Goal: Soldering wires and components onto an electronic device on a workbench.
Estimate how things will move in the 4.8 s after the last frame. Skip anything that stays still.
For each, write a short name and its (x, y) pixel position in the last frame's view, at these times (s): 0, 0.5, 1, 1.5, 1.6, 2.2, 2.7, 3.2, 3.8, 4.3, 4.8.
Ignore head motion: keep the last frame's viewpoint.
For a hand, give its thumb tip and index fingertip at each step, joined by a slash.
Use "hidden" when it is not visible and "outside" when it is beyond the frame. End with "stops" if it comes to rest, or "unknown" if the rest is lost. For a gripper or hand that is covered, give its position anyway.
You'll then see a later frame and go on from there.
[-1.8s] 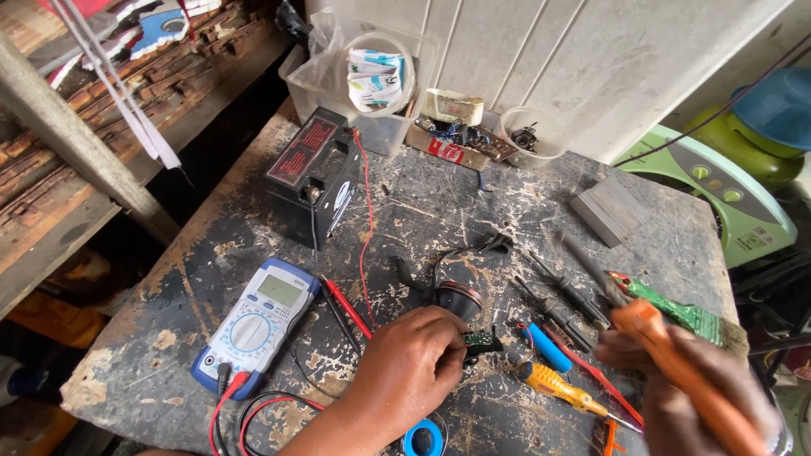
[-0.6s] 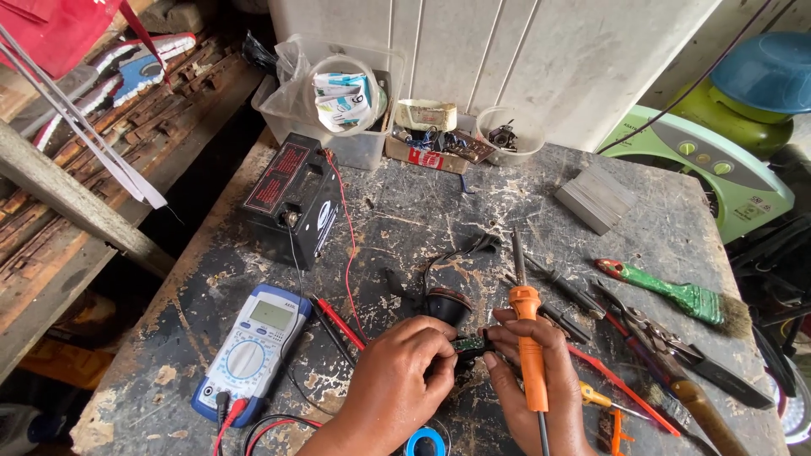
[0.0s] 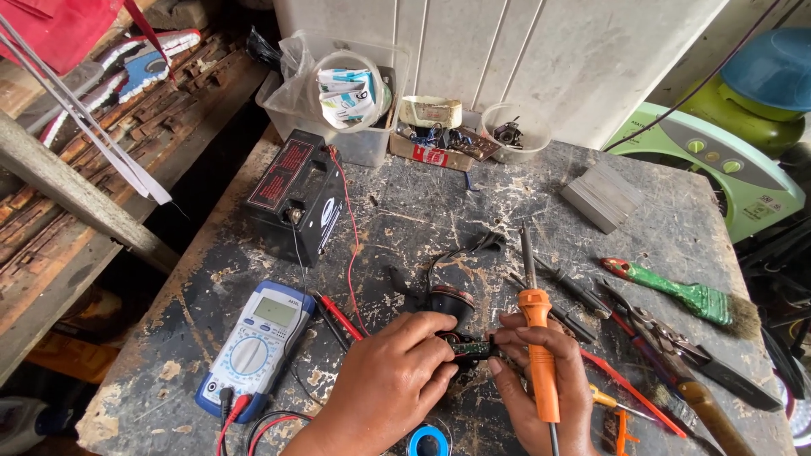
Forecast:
orange soldering iron: (535, 312) (533, 313) (522, 315) (515, 316) (515, 315) (531, 323) (486, 401) (462, 408) (489, 403) stops
black headlamp with green circuit board: (461, 336) (459, 334) (453, 336) (441, 335) stops
thin red wire: (357, 247) (353, 246) (351, 247) (346, 258) (346, 259) (346, 269) stops
thin black wire: (297, 375) (297, 375) (297, 375) (297, 375) (297, 375) (295, 362) (301, 367) (304, 369) (318, 369) (320, 360) (322, 355)
left hand: (453, 364)/(447, 358) (442, 359)/(445, 349) (433, 354)/(433, 347) (398, 342)/(405, 306) (394, 346)/(401, 306) (365, 423)/(376, 396) (379, 427)/(377, 433) (386, 441)/(392, 440) (374, 435)/(374, 445) outside outside
right hand: (497, 363)/(520, 339) (492, 365)/(517, 340) (484, 366)/(505, 341) (477, 367)/(494, 341) (477, 368)/(495, 341) (493, 368)/(513, 349) (442, 445)/(457, 455) outside/(433, 454) (436, 452)/(456, 439) stops

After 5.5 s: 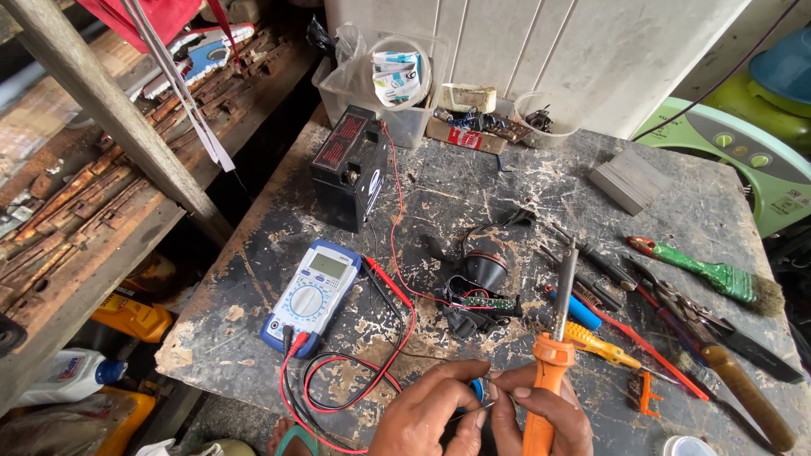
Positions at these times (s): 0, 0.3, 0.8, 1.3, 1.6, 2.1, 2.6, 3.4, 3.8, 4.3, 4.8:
orange soldering iron: (553, 357) (565, 353) (566, 336) (593, 337) (640, 336) (615, 374) (608, 370) (596, 367) stops
blue spool of solder wire: (480, 391) (473, 407) (464, 404) (455, 401) (457, 395) (463, 404) stops
left hand: (479, 409)/(475, 416) (488, 408)/(485, 411) (487, 394)/(484, 398) (485, 387)/(484, 391) (480, 381)/(480, 383) (476, 385)/(476, 392) stops
right hand: (494, 397)/(519, 387) (503, 391)/(533, 382) (508, 382)/(547, 369) (542, 379)/(571, 369) (707, 424)/(674, 341) (676, 353)/(633, 355) (664, 348)/(624, 352) (652, 341)/(623, 350) (651, 339)/(616, 353) stops

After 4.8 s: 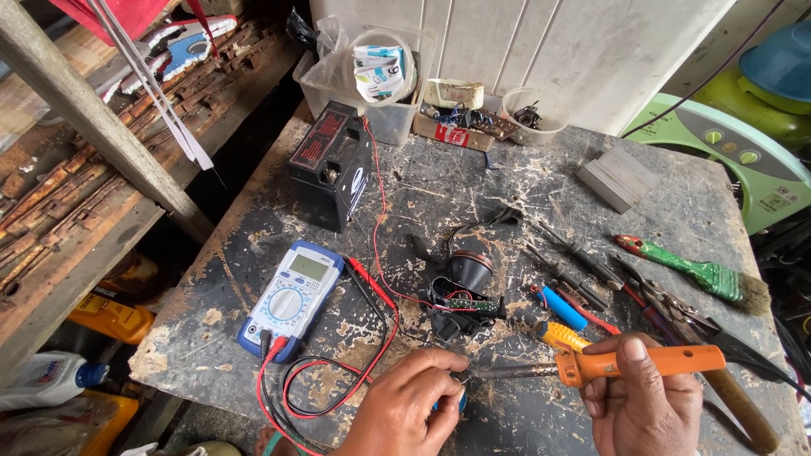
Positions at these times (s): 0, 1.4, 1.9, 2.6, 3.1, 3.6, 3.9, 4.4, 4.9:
orange soldering iron: (580, 367) (574, 370) (578, 367) (574, 367) (575, 367) (574, 366) (590, 364) (808, 301) (661, 219)
left hand: (454, 387)/(453, 396) (457, 386)/(453, 395) (456, 388)/(454, 396) (461, 387)/(457, 393) (461, 387)/(457, 394) (461, 386)/(457, 393) (460, 386)/(456, 392) (470, 401)/(468, 402) (482, 395)/(480, 388)
right hand: (634, 339)/(600, 353) (627, 341)/(594, 354) (634, 340)/(601, 352) (627, 342)/(598, 350) (627, 342)/(599, 350) (628, 342)/(599, 350) (647, 339)/(616, 347) outside (691, 266)/(649, 227)

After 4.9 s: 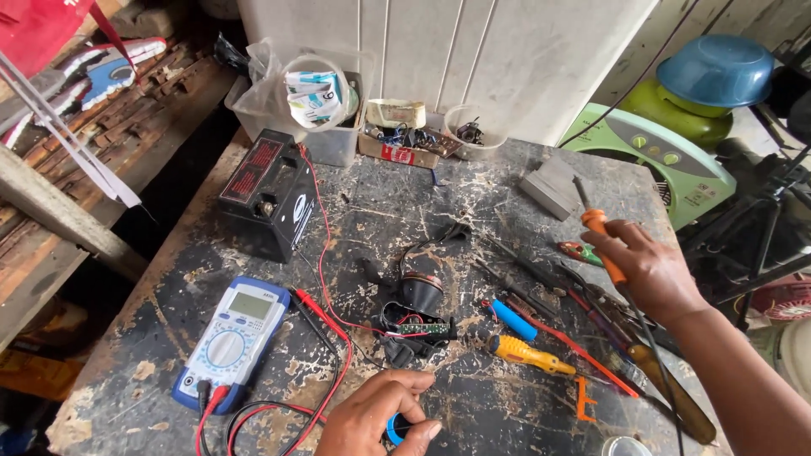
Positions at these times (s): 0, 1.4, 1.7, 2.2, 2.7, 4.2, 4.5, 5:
orange soldering iron: (596, 225) (568, 223) stops
left hand: (436, 421)/(434, 413) (442, 434)/(420, 432) (441, 436)/(416, 434) (441, 425)/(422, 421) (441, 414)/(431, 359) (417, 357)/(413, 357) (423, 371)/(419, 371) (419, 377)/(417, 375)
right hand: (626, 267)/(586, 234) (431, 414)/(431, 399) (436, 444)/(436, 427) (467, 406)/(468, 412) (442, 397)/(448, 382) (441, 354)/(447, 330) (444, 363)/(450, 339) (439, 366)/(425, 333)

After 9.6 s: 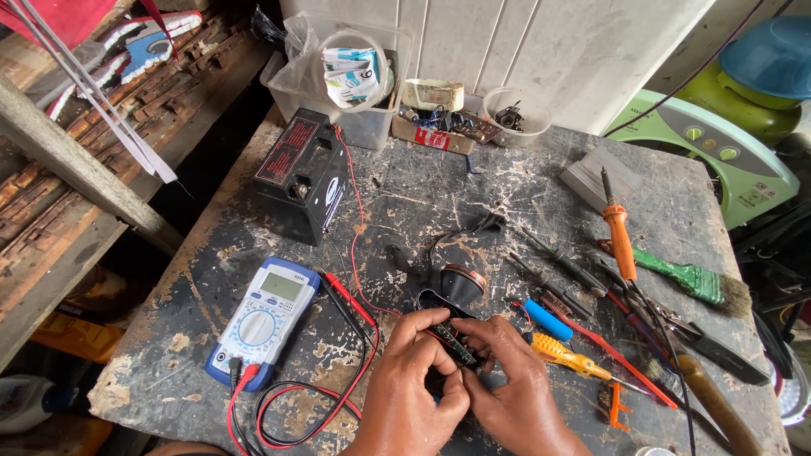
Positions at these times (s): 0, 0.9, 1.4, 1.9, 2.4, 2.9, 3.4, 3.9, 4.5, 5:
right hand: (466, 364)/(455, 322) (462, 363)/(455, 323) (464, 364)/(454, 325) (464, 364)/(453, 325) (464, 362)/(453, 325) (466, 363)/(454, 322) (463, 360)/(458, 319) (464, 360)/(467, 316) (470, 348)/(473, 322) (471, 349)/(466, 325)

